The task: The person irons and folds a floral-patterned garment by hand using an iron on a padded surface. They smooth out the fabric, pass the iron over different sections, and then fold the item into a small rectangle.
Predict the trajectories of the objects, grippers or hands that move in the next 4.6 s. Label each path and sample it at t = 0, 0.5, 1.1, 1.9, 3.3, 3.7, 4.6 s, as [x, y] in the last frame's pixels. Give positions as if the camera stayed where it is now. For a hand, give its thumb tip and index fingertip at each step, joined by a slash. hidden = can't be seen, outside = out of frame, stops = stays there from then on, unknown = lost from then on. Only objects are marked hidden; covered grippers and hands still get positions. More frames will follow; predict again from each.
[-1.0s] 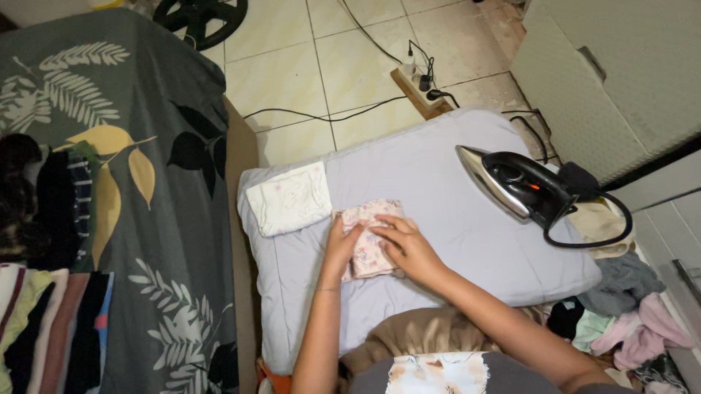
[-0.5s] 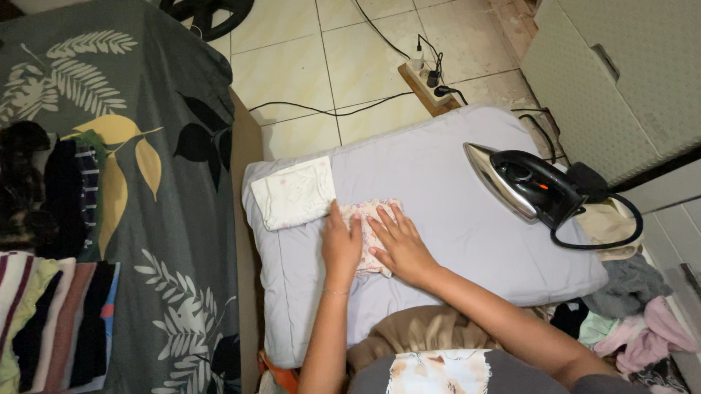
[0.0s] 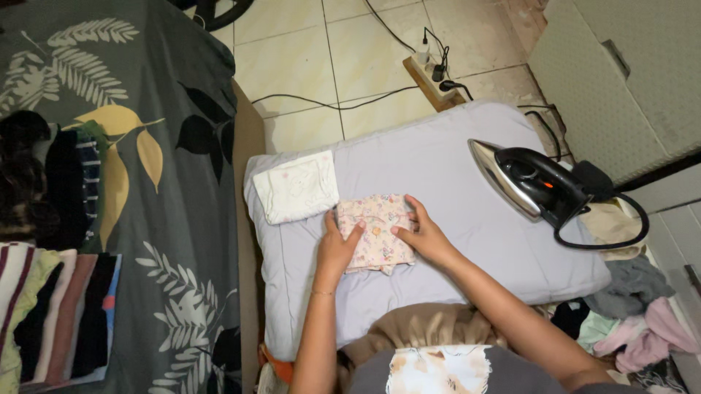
pink floral garment: [376, 232] [404, 218] [411, 217] [396, 227] [407, 221] [404, 227] [409, 215]
black clothes iron: [530, 183] [530, 183] [525, 179] [447, 225] [504, 196] [514, 203] [514, 203]
left hand: [362, 224]/[330, 209] [398, 218]/[364, 199] [392, 215]/[362, 199] [383, 222]/[350, 205] [390, 220]/[355, 196] [395, 228]/[357, 190] [382, 224]/[375, 233]
right hand: [397, 230]/[408, 200] [415, 228]/[420, 199] [514, 167]/[531, 148] [446, 203]/[450, 188] [483, 180]/[491, 164] [422, 216]/[426, 190] [425, 235]/[422, 222]

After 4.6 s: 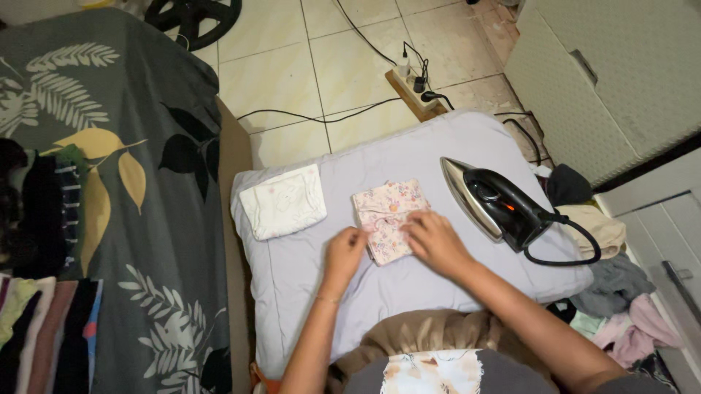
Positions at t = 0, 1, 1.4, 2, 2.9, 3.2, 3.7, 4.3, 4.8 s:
pink floral garment: [392, 221] [392, 223] [387, 214] [390, 232] [397, 227] [360, 270] [274, 202] [273, 195] [274, 193]
black clothes iron: [495, 204] [478, 209] [417, 246] [428, 202] [488, 192] stops
left hand: [367, 231]/[360, 240] [359, 223]/[365, 217] [329, 226]/[332, 218] [366, 220]/[337, 212] [389, 225]/[380, 217] [358, 256]/[356, 235] [222, 206]/[212, 199] [256, 210]/[235, 202] [284, 209]/[260, 190]
right hand: [409, 240]/[405, 228] [471, 195]/[478, 177] [409, 248]/[411, 230] [417, 190]/[420, 174] [413, 217]/[400, 167] [370, 259]/[342, 230] [286, 183]/[283, 182] [283, 177]/[284, 177] [393, 171]/[395, 149]

